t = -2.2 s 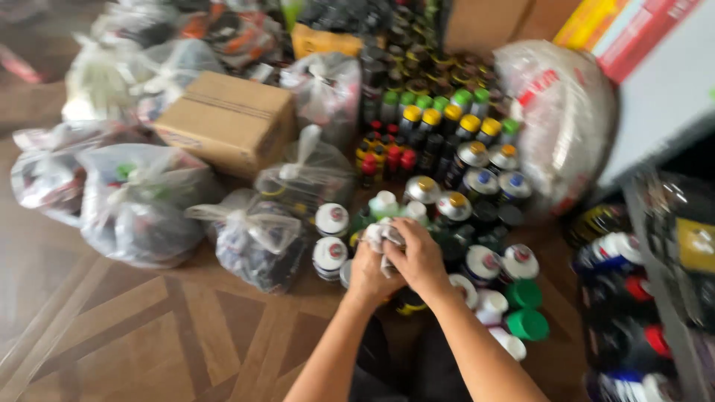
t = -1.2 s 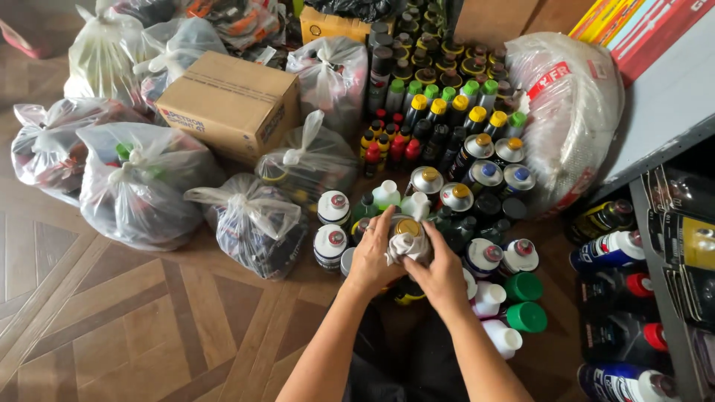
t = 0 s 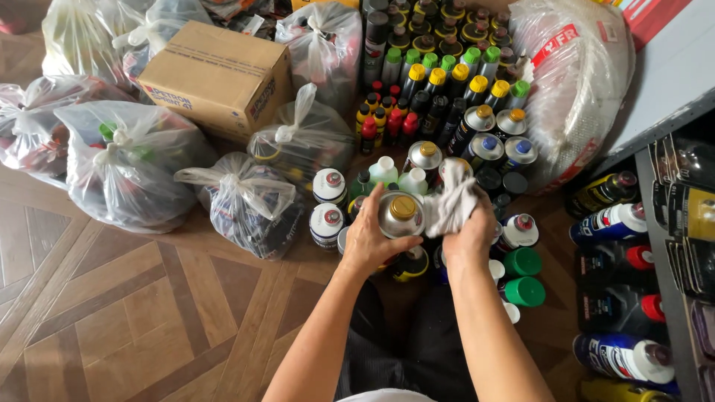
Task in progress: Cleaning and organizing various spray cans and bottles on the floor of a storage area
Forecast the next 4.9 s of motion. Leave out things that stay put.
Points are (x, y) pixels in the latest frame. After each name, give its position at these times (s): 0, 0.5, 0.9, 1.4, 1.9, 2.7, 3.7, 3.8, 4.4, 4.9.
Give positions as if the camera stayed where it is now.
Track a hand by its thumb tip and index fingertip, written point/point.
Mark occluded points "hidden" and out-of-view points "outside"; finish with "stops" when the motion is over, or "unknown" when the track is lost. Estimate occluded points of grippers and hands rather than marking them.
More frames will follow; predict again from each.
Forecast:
white cleaning cloth: (451, 201) (430, 234) (426, 226) (382, 274) (389, 272) (399, 262) (407, 245) (402, 245) (399, 279) (417, 243)
red can with gold cap: (400, 216) (407, 213) (405, 213) (404, 220) (396, 222) (394, 226) (382, 223) (382, 221) (395, 232) (397, 238)
left hand: (420, 245)/(379, 184) (428, 243)/(390, 195) (423, 239)/(389, 186) (421, 254)/(393, 192) (407, 256)/(388, 193) (410, 253)/(382, 200) (393, 257)/(368, 190) (401, 253)/(363, 188) (391, 273)/(395, 201) (404, 277)/(389, 204)
right hand: (462, 192)/(456, 184) (440, 220)/(429, 206) (441, 218)/(428, 200) (393, 268)/(399, 235) (400, 264)/(411, 225) (395, 268)/(424, 234) (418, 244)/(414, 209) (414, 246)/(412, 209) (408, 258)/(397, 232) (418, 237)/(407, 207)

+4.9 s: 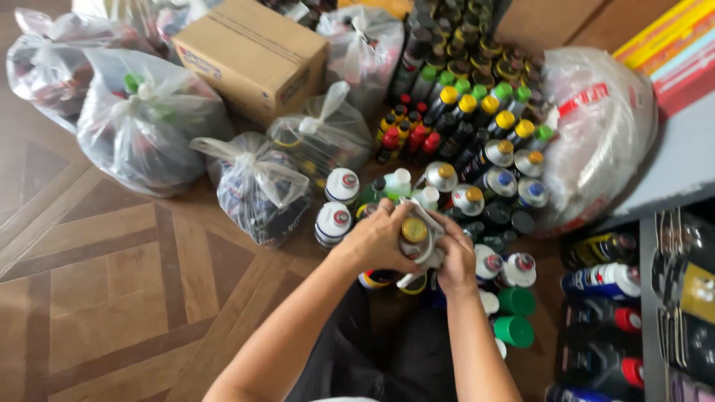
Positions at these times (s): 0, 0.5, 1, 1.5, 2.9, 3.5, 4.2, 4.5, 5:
white cleaning cloth: (430, 246) (402, 297) (416, 312) (421, 322) (517, 290) (489, 273) (412, 274) (403, 257) (390, 265)
red can with gold cap: (414, 237) (413, 244) (412, 241) (403, 189) (525, 286) (507, 264) (540, 251) (599, 197) (539, 218)
left hand: (417, 275)/(411, 204) (419, 279)/(408, 207) (421, 274)/(410, 207) (415, 217)/(402, 154) (517, 301)/(509, 287) (491, 287)/(496, 278) (409, 268)/(421, 258) (399, 253)/(409, 240) (395, 271)/(397, 261)
right hand: (432, 239)/(426, 210) (421, 282)/(413, 272) (435, 305)/(421, 304) (428, 316)/(415, 321) (511, 300)/(559, 297) (495, 274)/(541, 267) (539, 264)/(580, 243) (582, 208)/(638, 194) (526, 226)/(554, 222)

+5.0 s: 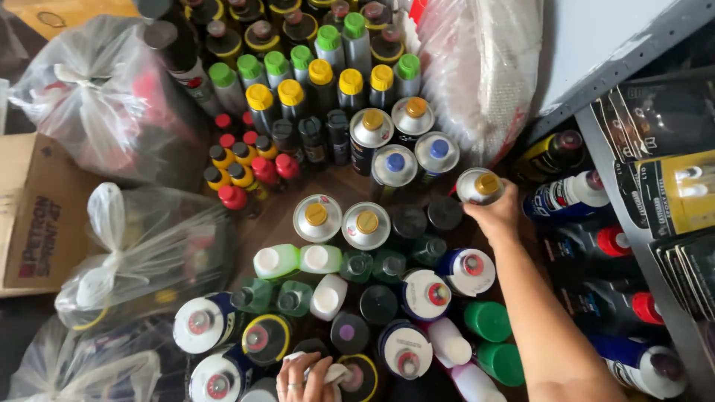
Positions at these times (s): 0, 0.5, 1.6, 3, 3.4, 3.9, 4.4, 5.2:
white cleaning cloth: (324, 373) (327, 377) (333, 369) (298, 357) (323, 368) (335, 371) (337, 371) (327, 377)
red can with gold cap: (478, 188) (470, 211) stops
red can with gold cap: (365, 226) (365, 226) (365, 226) (365, 226) (360, 230) (402, 220) (455, 211) (455, 211)
red can with gold cap: (317, 219) (317, 219) (317, 219) (317, 219) (317, 219) (317, 219) (317, 219) (394, 227)
pair of black spray cans: (426, 218) (426, 218) (455, 229) (227, 266) (245, 253) stops
left hand: (334, 375)/(331, 360) (322, 382)/(326, 359) (333, 382)/(333, 356) (332, 381)/(328, 355) (329, 383)/(330, 359) (333, 382)/(336, 358) (335, 384)/(337, 360) (326, 389)/(327, 366)
right hand: (467, 206)/(497, 184) (462, 228)/(474, 200) (472, 268)/(488, 214) (236, 293)/(218, 245) (357, 247)/(364, 208) (394, 242)/(408, 200) (361, 236)/(340, 192) (407, 244)/(391, 208)

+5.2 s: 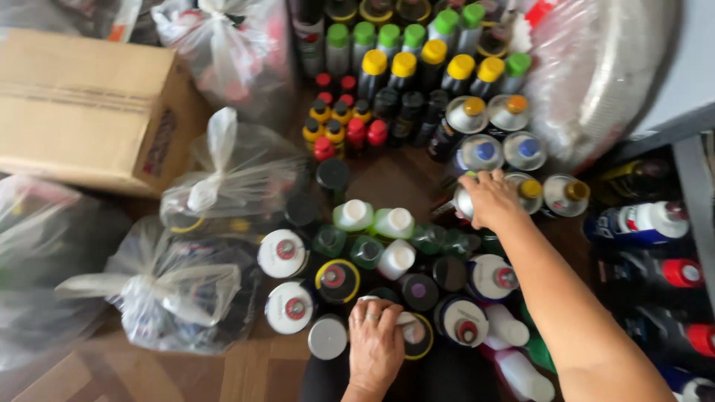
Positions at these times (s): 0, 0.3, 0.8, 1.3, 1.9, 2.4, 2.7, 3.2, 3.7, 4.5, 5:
white cleaning cloth: (399, 318) (404, 316) (413, 318) (411, 327) outside (388, 362) (391, 347) hidden hidden (462, 351) (436, 327)
red can with gold cap: (464, 203) (484, 206) stops
blue and white aerosol can: (461, 320) (461, 320) (461, 320) (461, 320) (461, 320) (461, 320) (470, 320) (487, 332) (563, 331) (518, 369) (476, 144)
left hand: (396, 329)/(401, 308) (400, 325)/(402, 306) (406, 325)/(407, 305) (407, 338)/(412, 319) (277, 369)/(307, 358) (398, 358)/(394, 343) (410, 351)/(406, 343) (415, 354)/(412, 351) (416, 348)/(412, 347) (461, 367)/(467, 334) (439, 327)/(434, 313)
right hand: (475, 222)/(465, 185) (342, 237)/(331, 211) (292, 280)/(281, 234) (297, 348)/(294, 325) outside outside/(445, 391) (458, 355)/(487, 308) (475, 352)/(504, 310) (603, 369)/(642, 306) outside/(544, 332) (479, 169)/(510, 102)

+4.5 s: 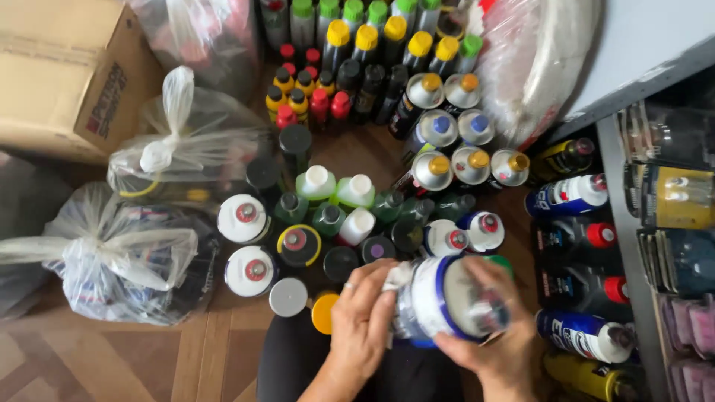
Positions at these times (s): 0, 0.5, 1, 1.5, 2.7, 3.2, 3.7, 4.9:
white cleaning cloth: (395, 281) (381, 278) (385, 281) (379, 271) (345, 329) (370, 336) (421, 300) (390, 300)
blue and white aerosol can: (445, 299) (417, 106) (399, 137) stops
blue and white aerosol can: (250, 271) (250, 271) (250, 271) (250, 271) (249, 297) (325, 373) (428, 360) (349, 142)
left hand: (394, 295)/(400, 268) (384, 279)/(380, 266) (384, 282)/(379, 270) (380, 280)/(373, 276) (267, 321)/(226, 278) outside/(305, 328) (420, 371)/(429, 325) (358, 164)/(338, 119)
right hand: (443, 338)/(466, 265) (419, 129)/(445, 66) (401, 151)/(411, 107) (397, 288)/(399, 257) (345, 348)/(338, 329) (370, 366)/(352, 344) (422, 310)/(407, 294) (392, 298)/(380, 289)

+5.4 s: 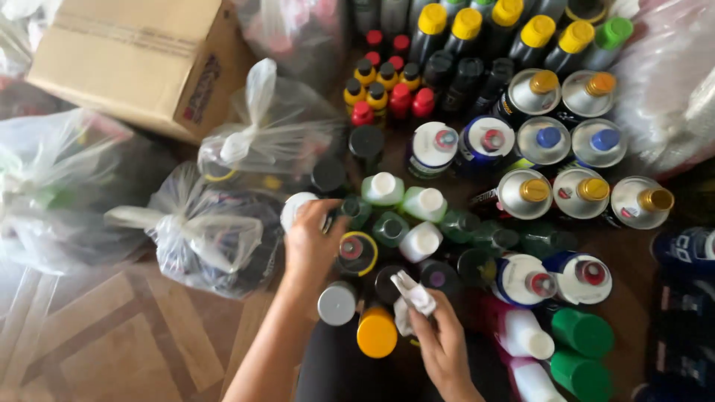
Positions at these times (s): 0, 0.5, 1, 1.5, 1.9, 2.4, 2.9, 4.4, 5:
white cleaning cloth: (412, 300) (301, 272) (370, 231) hidden hidden hidden (356, 216) (334, 278) outside
blue and white aerosol can: (302, 214) (298, 243) (288, 216) (369, 103) (380, 109) (381, 143) (378, 148) (367, 158) (367, 158)
spray can with grey cap: (336, 304) (336, 304) (336, 304) hidden hidden hidden hidden hidden outside
left hand: (343, 224)/(336, 205) (302, 255)/(277, 223) (300, 248)/(257, 165) (382, 137)/(349, 62) (394, 136)/(363, 77) (387, 169)/(380, 117) (383, 164)/(371, 122) (339, 309)/(345, 282) outside
right hand: (409, 314)/(404, 294) (303, 285)/(301, 268) (369, 234)/(362, 223) (353, 168)/(363, 153) (355, 180)/(360, 165) (348, 190)/(347, 173) (360, 220)/(354, 190) (400, 397)/(392, 373) outside

